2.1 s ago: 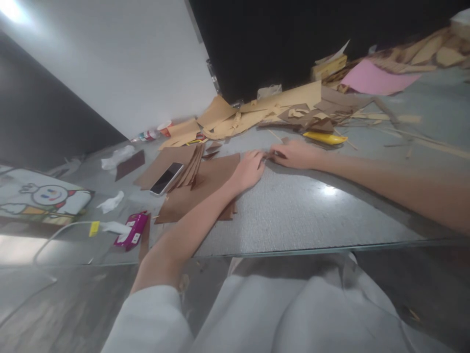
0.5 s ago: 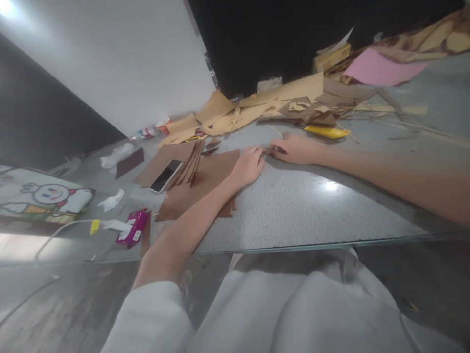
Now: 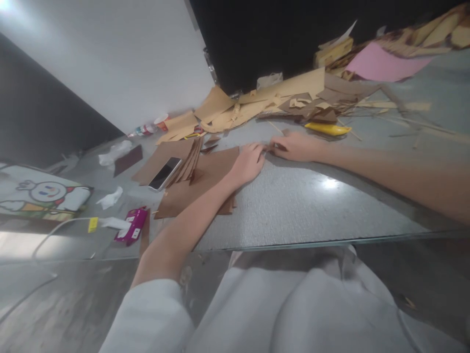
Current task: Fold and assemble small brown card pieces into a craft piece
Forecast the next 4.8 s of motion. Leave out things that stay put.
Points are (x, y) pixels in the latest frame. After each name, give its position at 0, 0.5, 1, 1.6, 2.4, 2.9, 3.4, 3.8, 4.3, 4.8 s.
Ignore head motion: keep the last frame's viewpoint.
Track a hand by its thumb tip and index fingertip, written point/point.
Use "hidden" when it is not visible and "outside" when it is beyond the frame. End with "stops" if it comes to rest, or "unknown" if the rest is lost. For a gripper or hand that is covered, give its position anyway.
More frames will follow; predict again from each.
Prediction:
small folded brown card piece: (269, 147) (269, 147) (269, 148) (267, 147) (266, 150) (259, 139) (258, 137) (258, 139) (261, 141) (263, 143)
left hand: (262, 154)/(269, 152) (261, 154)/(269, 152) (262, 154)/(270, 151) (260, 155)/(268, 152) (260, 156)/(267, 154) (256, 143)/(258, 137) (255, 137)/(259, 149) (259, 141)/(261, 152) (260, 146)/(264, 150) (259, 146)/(266, 144)
right hand: (273, 151)/(272, 149) (274, 151)/(272, 148) (274, 151)/(272, 149) (273, 149)/(271, 149) (270, 148)/(272, 151) (272, 145)/(261, 136) (276, 145)/(262, 136) (274, 146)/(261, 130) (272, 144)/(267, 137) (277, 143)/(268, 140)

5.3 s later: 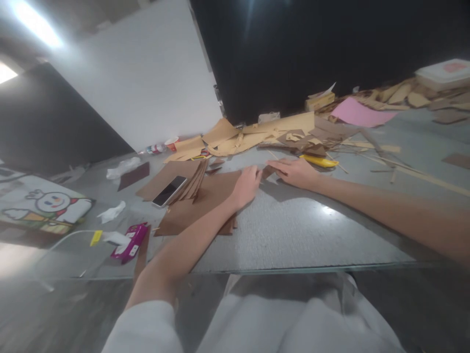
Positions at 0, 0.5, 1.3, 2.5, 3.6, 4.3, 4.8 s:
left hand: (262, 171)/(261, 178) (263, 172)/(262, 179) (267, 175)/(268, 177) (263, 181)/(271, 177) stops
right hand: (276, 170)/(265, 163) (274, 171)/(272, 175) (271, 174)/(271, 175) (272, 173)/(276, 177) (271, 172)/(279, 179) (271, 173)/(278, 183) (274, 168)/(276, 173)

